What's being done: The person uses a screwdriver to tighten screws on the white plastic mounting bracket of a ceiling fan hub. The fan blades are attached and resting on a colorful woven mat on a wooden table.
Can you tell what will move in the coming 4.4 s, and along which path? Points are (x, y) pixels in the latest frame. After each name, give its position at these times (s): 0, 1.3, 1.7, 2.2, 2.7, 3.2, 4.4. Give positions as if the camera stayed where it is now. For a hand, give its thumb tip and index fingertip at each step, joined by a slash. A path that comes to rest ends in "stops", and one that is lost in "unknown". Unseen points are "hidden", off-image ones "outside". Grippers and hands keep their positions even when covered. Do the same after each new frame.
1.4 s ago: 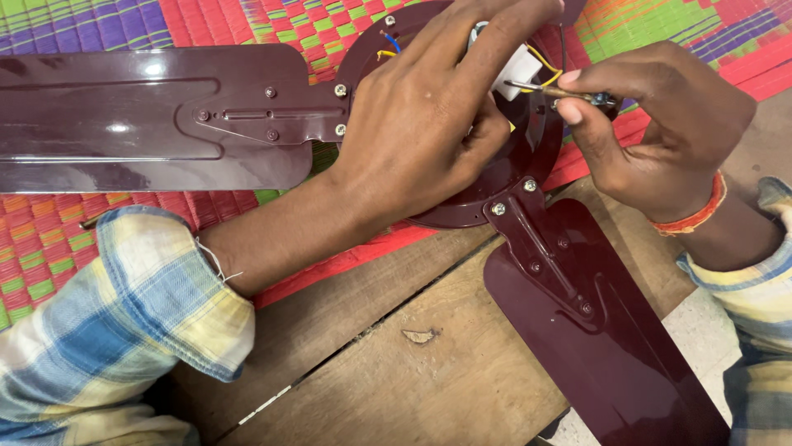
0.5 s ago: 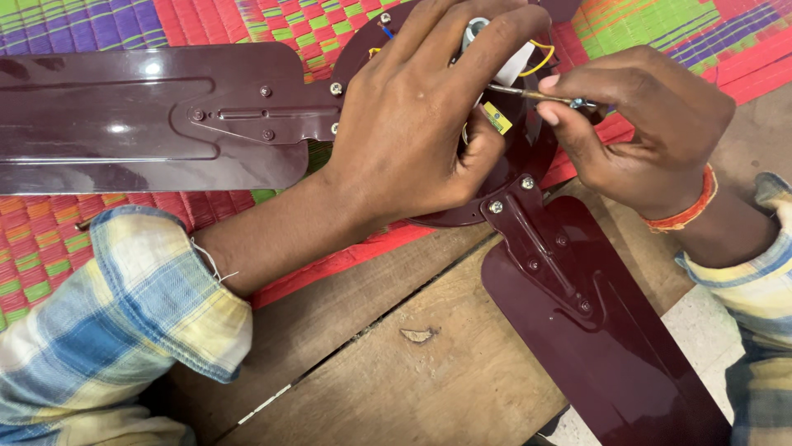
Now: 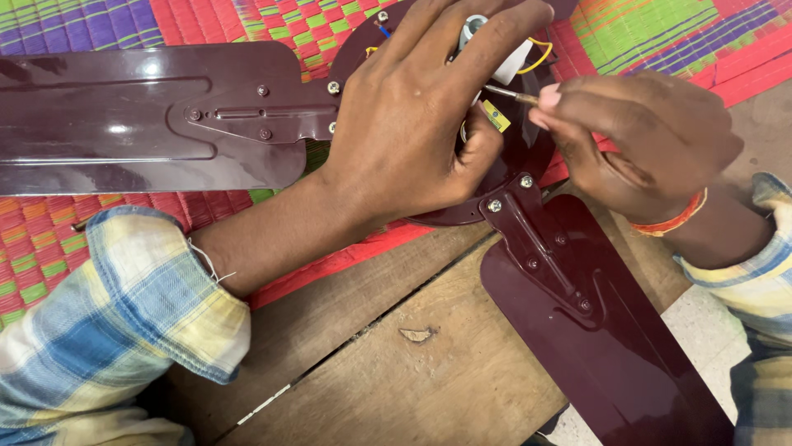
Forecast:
small tester screwdriver: (535, 100) (532, 105) (528, 112) (521, 112) (532, 105) stops
left hand: (458, 116)/(528, 16) (472, 121)/(524, 46) stops
right hand: (539, 111)/(555, 103) (539, 118)/(558, 116) (530, 116)/(554, 119) (539, 106)/(545, 117) (534, 108)/(557, 112) (547, 102)/(547, 115) (547, 106)/(549, 116)

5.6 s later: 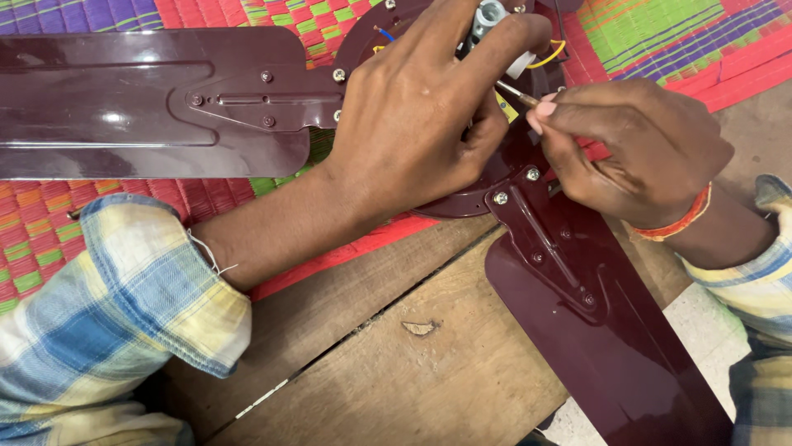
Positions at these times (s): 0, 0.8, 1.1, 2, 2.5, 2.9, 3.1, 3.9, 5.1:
small tester screwdriver: (532, 103) (555, 90) (555, 86) (560, 97) (569, 104) (556, 116) (545, 114) (563, 83) (570, 76)
left hand: (480, 100)/(535, 35) (489, 98)/(521, 50) (492, 97)/(521, 50) (536, 91)/(596, 45) (522, 111)/(551, 77) (490, 115)/(600, 58) (475, 92)/(580, 49) (517, 119)/(551, 54) (527, 88)/(524, 76)
right hand: (536, 110)/(556, 113) (555, 97)/(582, 92) (563, 88)/(583, 85) (558, 89)/(582, 74) (548, 108)/(587, 90) (539, 116)/(589, 104) (531, 133)/(585, 114) (559, 88)/(582, 100) (564, 92)/(595, 58)

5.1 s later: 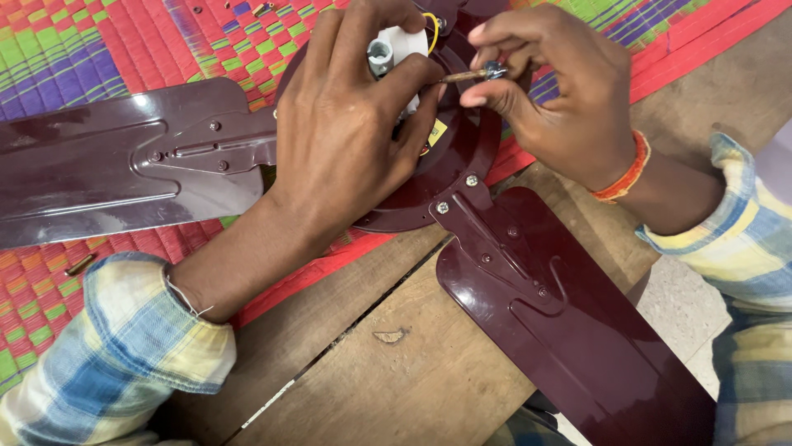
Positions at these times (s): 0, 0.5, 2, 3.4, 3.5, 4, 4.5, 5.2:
right hand: (471, 90)/(491, 54) (487, 65)/(483, 75) (477, 69)/(485, 82) (479, 77)/(501, 68) (481, 77)/(498, 75) (495, 77)/(496, 71) (478, 86)/(489, 68) (490, 97)/(498, 62)

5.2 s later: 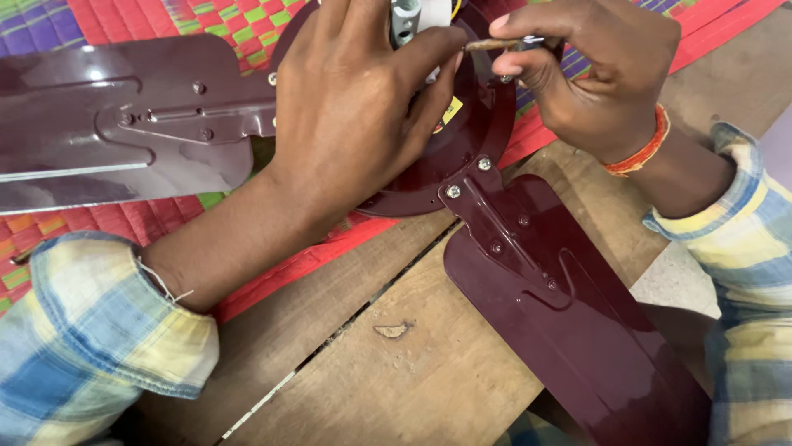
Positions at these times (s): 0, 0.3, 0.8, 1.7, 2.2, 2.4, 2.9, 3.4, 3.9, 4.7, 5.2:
small tester screwdriver: (501, 45) (502, 41) (504, 41) (506, 35) (507, 47) (506, 56) (503, 54) (500, 64) (503, 56) (515, 65) (507, 64)
left hand: (438, 72)/(449, 39) (440, 66)/(451, 43) (439, 70)/(451, 43) (444, 68)/(446, 43) (439, 75)/(443, 49) (439, 79)/(443, 58) (442, 79)/(448, 49) (438, 87)/(442, 64) (439, 79)/(446, 52) (437, 88)/(444, 62) (439, 83)/(443, 60)
right hand: (503, 70)/(514, 31) (506, 74)/(512, 42) (496, 63)/(512, 31) (493, 62)/(512, 37) (507, 78)/(517, 49) (509, 77)/(519, 48) (496, 80)/(509, 49) (510, 73)/(511, 47) (497, 85)/(507, 56) (514, 84)/(520, 56) (522, 74)/(525, 88)

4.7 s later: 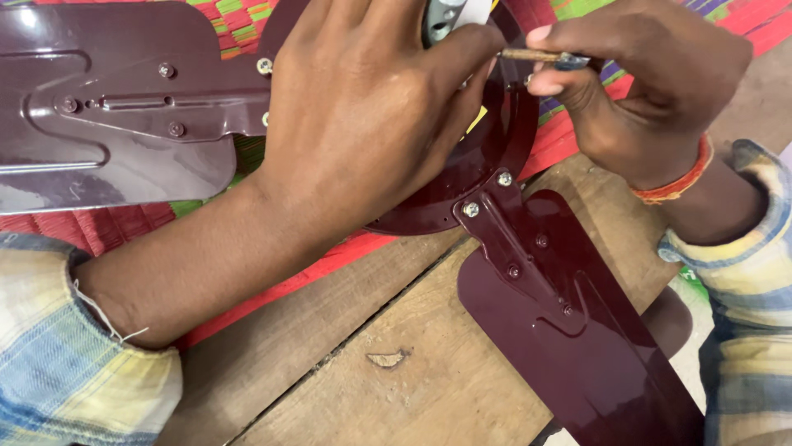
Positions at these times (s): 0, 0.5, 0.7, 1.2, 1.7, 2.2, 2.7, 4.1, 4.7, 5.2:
small tester screwdriver: (542, 57) (532, 55) (538, 38) (537, 44) (524, 74) (535, 81) (524, 66) (531, 66) (532, 64) (526, 68)
left hand: (456, 78)/(469, 45) (459, 71)/(468, 44) (459, 70)/(466, 39) (457, 64)/(505, 10) (468, 76)/(481, 47) (473, 76)/(462, 63) (471, 76)/(485, 55) stops
right hand: (539, 80)/(549, 47) (558, 69)/(544, 85) (552, 52)/(537, 53) (542, 67)/(547, 41) (546, 91)/(539, 102) (522, 106)/(564, 68) (542, 64)/(541, 58) (544, 94)/(557, 65) (531, 110)/(547, 73) (525, 90)/(538, 67)

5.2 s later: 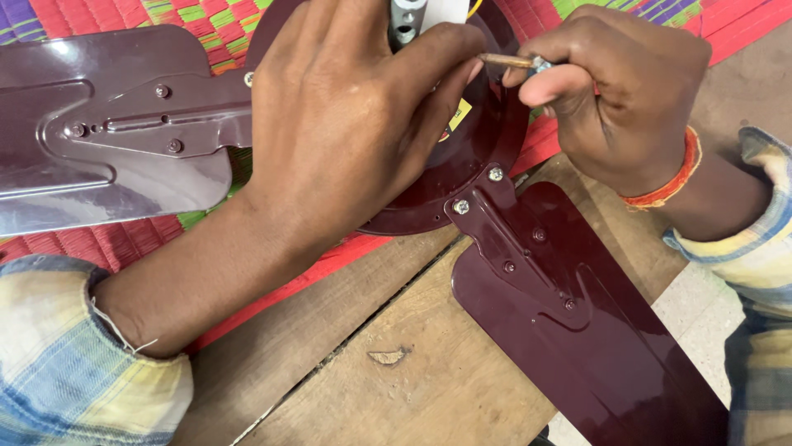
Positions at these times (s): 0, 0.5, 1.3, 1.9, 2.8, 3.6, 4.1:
small tester screwdriver: (514, 61) (516, 60) (495, 75) (498, 69) (498, 79) (508, 64) (506, 70)
left hand: (445, 77)/(458, 51) (459, 74)/(468, 46) (475, 82)/(481, 45) (478, 75)/(474, 45) (479, 73)/(478, 52) (475, 70)/(475, 55) (477, 73)/(482, 44)
right hand: (513, 84)/(526, 58) (510, 85)/(525, 62) (495, 94)/(520, 64) (492, 86)/(527, 55) (492, 120)/(513, 66) (504, 86)/(547, 37) (499, 102)/(536, 55)

